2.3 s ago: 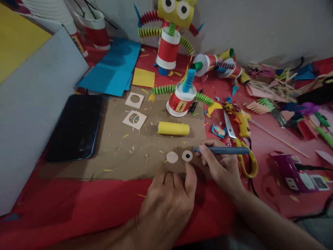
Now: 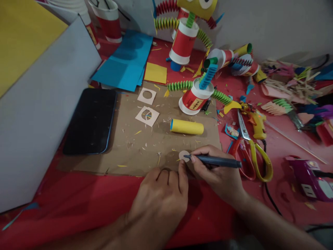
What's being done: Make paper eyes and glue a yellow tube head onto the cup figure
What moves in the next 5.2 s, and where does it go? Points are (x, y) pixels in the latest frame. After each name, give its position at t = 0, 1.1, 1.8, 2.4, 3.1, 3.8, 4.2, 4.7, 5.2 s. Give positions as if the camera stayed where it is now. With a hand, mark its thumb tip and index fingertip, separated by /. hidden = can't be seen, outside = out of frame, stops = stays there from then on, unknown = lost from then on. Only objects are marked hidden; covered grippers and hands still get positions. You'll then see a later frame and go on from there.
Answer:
blue-grey marker pen: (214, 160) (217, 158) (216, 182) (244, 173) (225, 160) (216, 161) (215, 161) (214, 163) (217, 160)
left hand: (173, 180)/(183, 164) (170, 179)/(184, 164) (169, 180)/(180, 162) (173, 175)/(176, 173) (174, 177)/(185, 166) (173, 176)/(182, 166) stops
right hand: (192, 158)/(192, 158) (195, 156)/(195, 158) (199, 170)/(192, 157) (218, 160)/(211, 150) (202, 158)/(200, 156) (195, 158)/(195, 158) (194, 158)/(193, 157) (193, 159)/(192, 159) (196, 158)/(194, 158)

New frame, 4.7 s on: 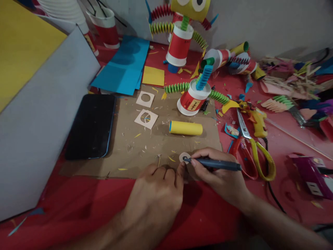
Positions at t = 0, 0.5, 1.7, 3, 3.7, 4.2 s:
blue-grey marker pen: (214, 163) (217, 161) (229, 154) (217, 162) (217, 163) (222, 161)
right hand: (193, 160)/(192, 160) (196, 159)/(195, 159) (208, 148)/(207, 151) (196, 160)/(196, 161) (196, 160)/(196, 162) (200, 158)/(199, 160)

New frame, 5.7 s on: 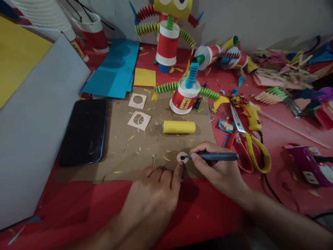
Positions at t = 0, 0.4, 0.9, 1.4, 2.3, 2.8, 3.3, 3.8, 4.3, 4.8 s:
blue-grey marker pen: (212, 156) (210, 157) (211, 156) (210, 157) (239, 144) (234, 143) (214, 156) (212, 156) (227, 143) (257, 144)
left hand: (167, 182)/(184, 165) (168, 182)/(184, 164) (168, 182)/(186, 165) (169, 180)/(183, 165) (165, 181)/(182, 164) (173, 183)/(187, 171) (171, 180)/(184, 165) (172, 182)/(184, 166) (171, 180)/(184, 166) (190, 203)/(187, 208)
right hand: (193, 155)/(192, 157) (193, 155)/(192, 157) (192, 155)/(191, 157) (190, 157)/(189, 158) (219, 137)/(217, 143) (215, 137)/(213, 144) (194, 155)/(193, 159) (192, 156)/(192, 159) (210, 138)/(208, 145) (234, 133)/(229, 129)

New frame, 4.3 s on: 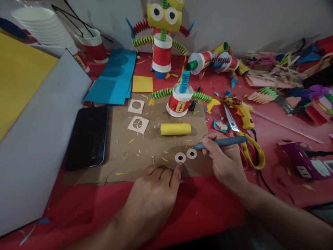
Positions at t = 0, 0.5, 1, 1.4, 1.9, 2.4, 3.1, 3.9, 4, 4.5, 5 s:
blue-grey marker pen: (220, 142) (239, 139) (232, 135) (243, 118) (201, 126) (193, 127) (182, 131) (129, 104) (133, 103) (136, 106) (136, 106)
yellow paper tube: (176, 129) (176, 129) (176, 129) (176, 129) (176, 129) (176, 129) (176, 129) (176, 129) (176, 129) (175, 129) (177, 122)
left hand: (170, 180)/(181, 166) (186, 199)/(184, 203) (135, 127)/(137, 118) (162, 114)/(168, 101) (169, 124)/(167, 116) (174, 131)/(178, 124) (168, 136)/(179, 132) (116, 106)/(114, 102) (124, 106)/(128, 104) (169, 137)/(171, 116) (175, 132)/(176, 119)
right hand: (204, 138)/(203, 145) (224, 132)/(219, 129) (227, 128)/(220, 127) (249, 115)/(238, 114) (209, 127)/(205, 121) (198, 133)/(193, 126) (191, 136)/(181, 132) (200, 129)/(195, 134) (200, 132)/(196, 136) (206, 127)/(202, 131) (204, 118)/(192, 112)

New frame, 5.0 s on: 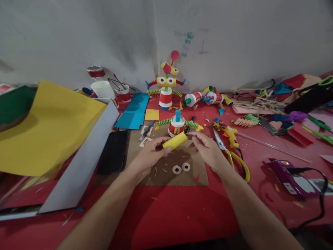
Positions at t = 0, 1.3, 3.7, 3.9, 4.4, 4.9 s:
yellow paper tube: (175, 142) (178, 136) (166, 153) stops
round paper eye: (177, 169) (177, 169) (178, 170) (179, 172) (170, 148) (168, 147)
yellow hot glue gun: (231, 136) (231, 136) (246, 130) (237, 133) (219, 146) (229, 158)
left hand: (172, 148)/(174, 139) (150, 131)/(155, 139) (179, 173)/(182, 171) (180, 174)/(184, 173) (173, 151)/(174, 146) (171, 147)/(168, 146)
right hand: (192, 138)/(185, 135) (188, 141)/(186, 142) (232, 141)/(236, 134) (230, 143)/(234, 140) (208, 151)/(207, 146) (216, 162)/(217, 166)

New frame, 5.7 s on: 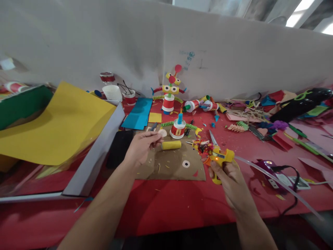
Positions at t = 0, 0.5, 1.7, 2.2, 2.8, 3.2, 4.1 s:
round paper eye: (162, 134) (173, 142) stops
yellow hot glue gun: (220, 157) (210, 155) (202, 154) (203, 152) stops
left hand: (163, 135)/(162, 135) (171, 141)/(172, 142) (173, 144)/(173, 144) stops
right hand: (212, 161)/(210, 167) (202, 162)/(204, 167) (196, 161)/(197, 157) (197, 160)/(197, 155) (197, 160)/(197, 156) stops

